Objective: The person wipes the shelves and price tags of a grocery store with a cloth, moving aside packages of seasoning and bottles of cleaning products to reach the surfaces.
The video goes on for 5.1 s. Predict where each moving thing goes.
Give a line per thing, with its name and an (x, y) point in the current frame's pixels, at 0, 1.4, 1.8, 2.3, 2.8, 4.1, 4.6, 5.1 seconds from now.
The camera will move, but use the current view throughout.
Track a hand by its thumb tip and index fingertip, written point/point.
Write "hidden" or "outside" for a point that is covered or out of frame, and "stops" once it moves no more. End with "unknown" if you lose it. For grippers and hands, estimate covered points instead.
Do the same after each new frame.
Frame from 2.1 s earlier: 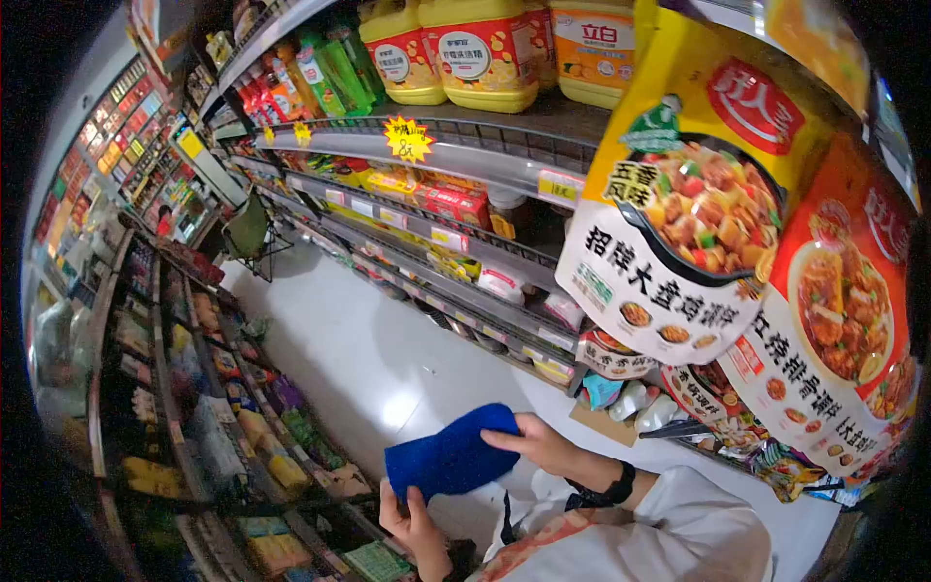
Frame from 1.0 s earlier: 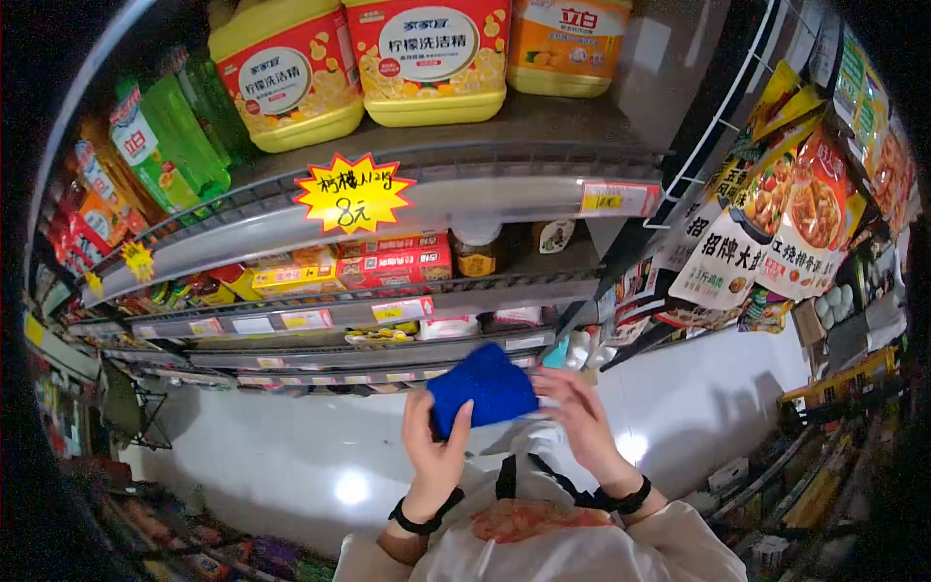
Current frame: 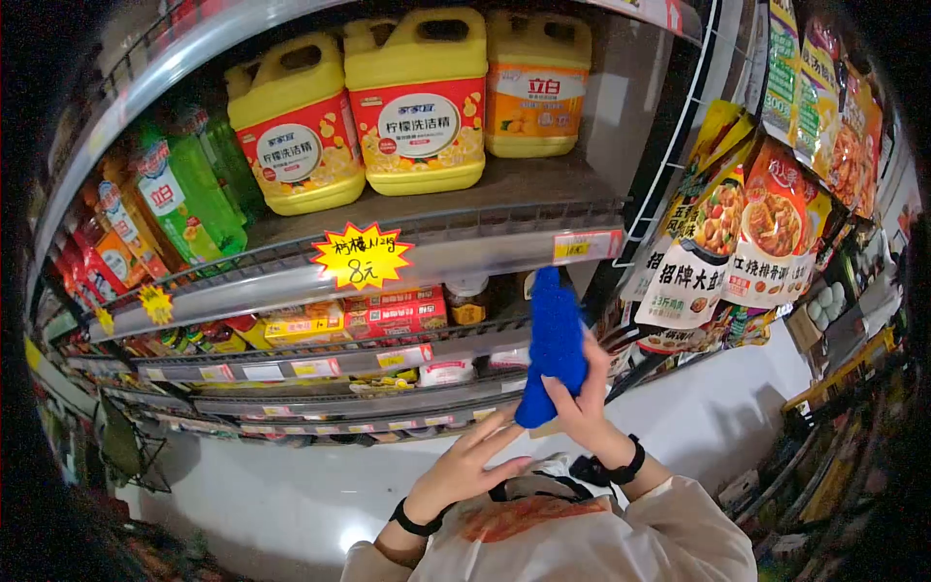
blue cleaning cloth: (554, 346) (556, 241) (550, 269) (394, 422) (406, 362) (310, 282) (293, 297) (253, 313)
left hand: (526, 466)/(528, 426) (413, 496)/(419, 480) (432, 486)/(433, 457) (421, 457)/(415, 424) (386, 377)/(367, 340) (339, 314)/(325, 293) (307, 331)/(299, 302) (280, 340)/(263, 311)
right hand: (552, 375)/(577, 322) (526, 287)/(548, 234) (535, 306)/(556, 251) (409, 452)/(383, 411) (498, 321)/(523, 262) (502, 320)/(505, 271) (498, 293)/(517, 255) (493, 274)/(518, 239)

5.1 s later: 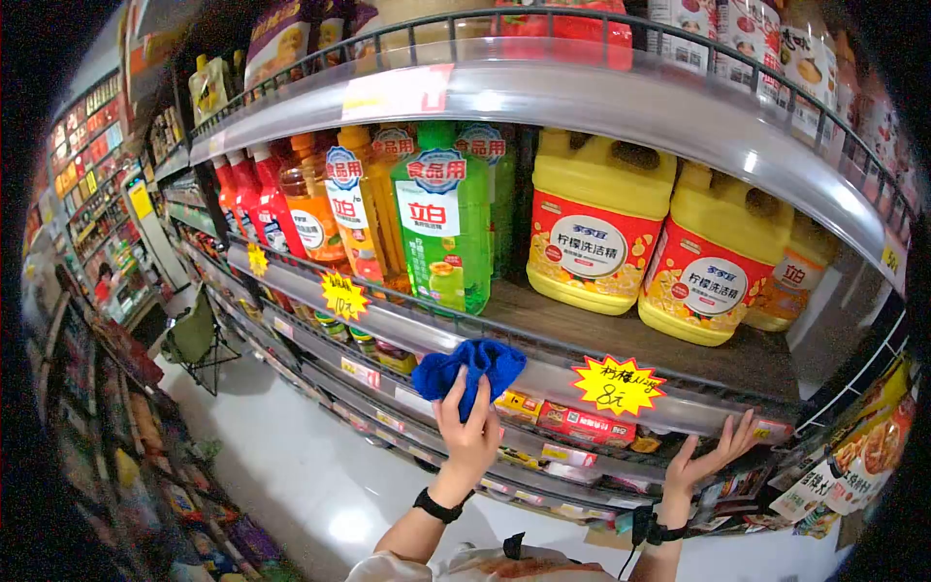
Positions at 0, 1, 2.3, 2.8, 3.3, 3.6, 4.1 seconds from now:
blue cleaning cloth: (468, 371) (433, 184) (388, 243) (410, 273) (417, 268) (466, 305) (534, 328)
left hand: (482, 408)/(484, 377) (420, 248)/(446, 204) (378, 297)/(390, 250) (381, 320)/(405, 279) (403, 321)/(421, 284) (438, 353)/(467, 314) (490, 361)/(520, 325)

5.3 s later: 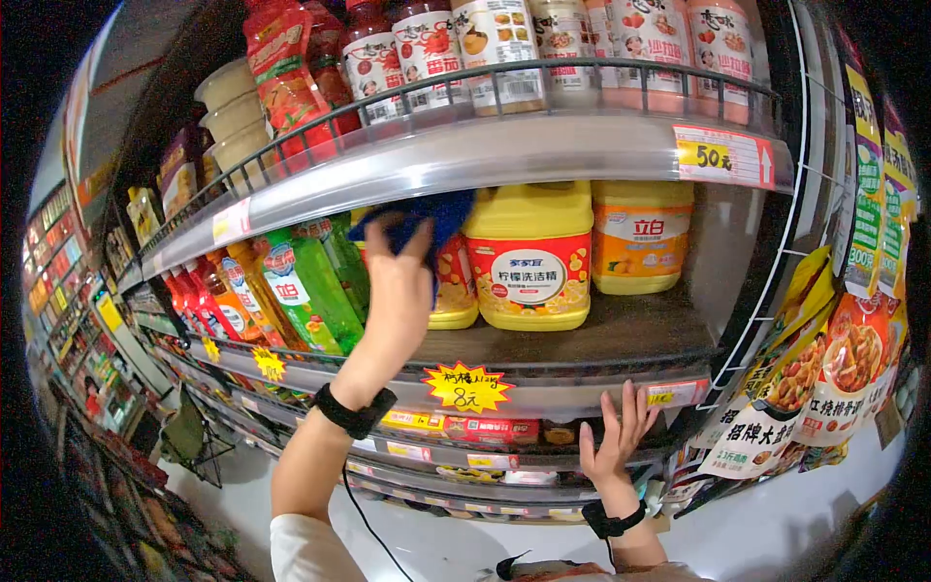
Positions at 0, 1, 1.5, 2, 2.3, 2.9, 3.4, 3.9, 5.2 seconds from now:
blue cleaning cloth: (417, 223) (565, 197) (519, 194) (487, 228) (382, 346) (402, 356) (373, 363) (367, 364) (362, 368)
left hand: (407, 269)/(427, 218) (558, 235)/(579, 192) (517, 230)/(528, 183) (485, 286)/(504, 246) (379, 393)/(389, 354) (404, 385)/(396, 358) (377, 372)/(361, 342) (386, 370)/(391, 345) (343, 356)/(346, 339)

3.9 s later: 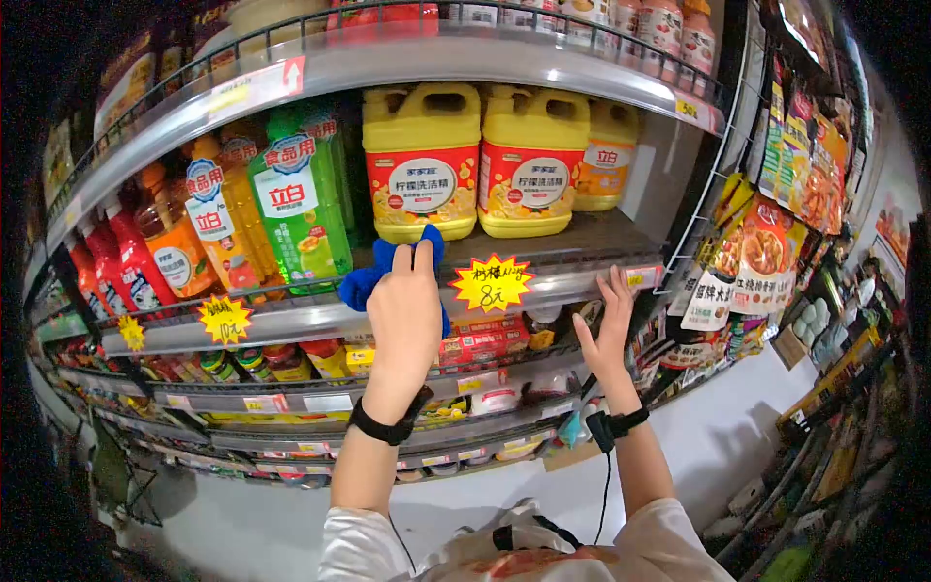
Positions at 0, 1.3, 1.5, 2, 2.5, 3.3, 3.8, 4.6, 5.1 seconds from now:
blue cleaning cloth: (393, 274) (378, 284) (376, 274) (617, 202) (637, 213) (588, 240) (613, 240) (590, 267) (533, 245)
left hand: (419, 275)/(421, 247) (359, 271)/(354, 254) (358, 270)/(346, 254) (621, 235)/(629, 211) (647, 241)/(649, 230) (582, 242)/(572, 242) (608, 241)/(598, 244) (608, 234)/(595, 235) (583, 233)/(570, 234)
right hand: (576, 315)/(602, 277) (574, 322)/(600, 279) (567, 327)/(599, 281) (566, 330)/(589, 287) (574, 330)/(592, 285) stops

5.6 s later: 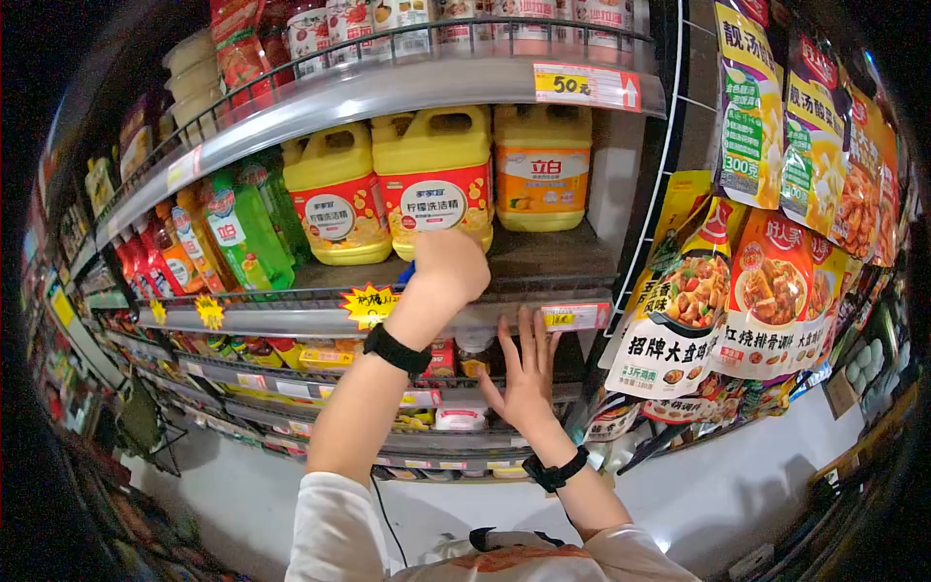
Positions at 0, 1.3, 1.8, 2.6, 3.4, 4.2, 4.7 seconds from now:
blue cleaning cloth: (409, 274) (410, 446) (354, 460) (318, 454) (404, 476) (469, 512) (471, 497)
left hand: (468, 260)/(457, 260) (406, 467)/(389, 433) (337, 465)/(324, 438) (287, 478)/(294, 452) (377, 489)/(361, 463) (437, 517)/(427, 518) (488, 532)/(475, 521)

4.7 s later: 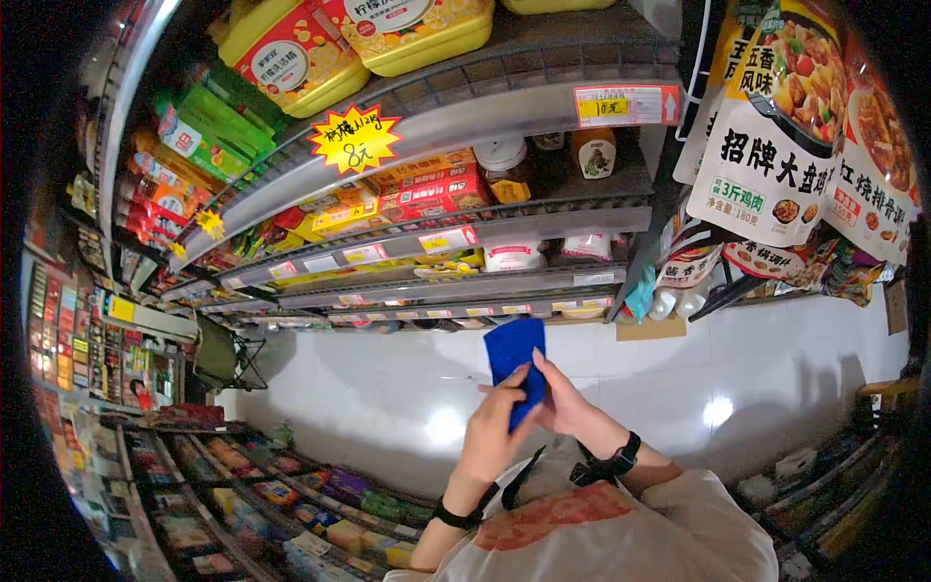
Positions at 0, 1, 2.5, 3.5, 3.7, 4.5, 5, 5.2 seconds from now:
blue cleaning cloth: (516, 364) (526, 299) (401, 208) (470, 222) (443, 229) (331, 223) (306, 229) (355, 219)
left hand: (535, 411)/(520, 398) (411, 364)/(415, 353) (356, 329)/(364, 319) (400, 329)/(404, 318) (366, 295)/(366, 279) (347, 275)/(328, 245) stops
right hand: (534, 350)/(498, 360) (539, 283)/(534, 264) (409, 247)/(390, 211) (478, 253)/(459, 226) (455, 262)/(434, 235) (347, 252)/(334, 237) (325, 258)/(310, 240) (372, 257)/(353, 229)

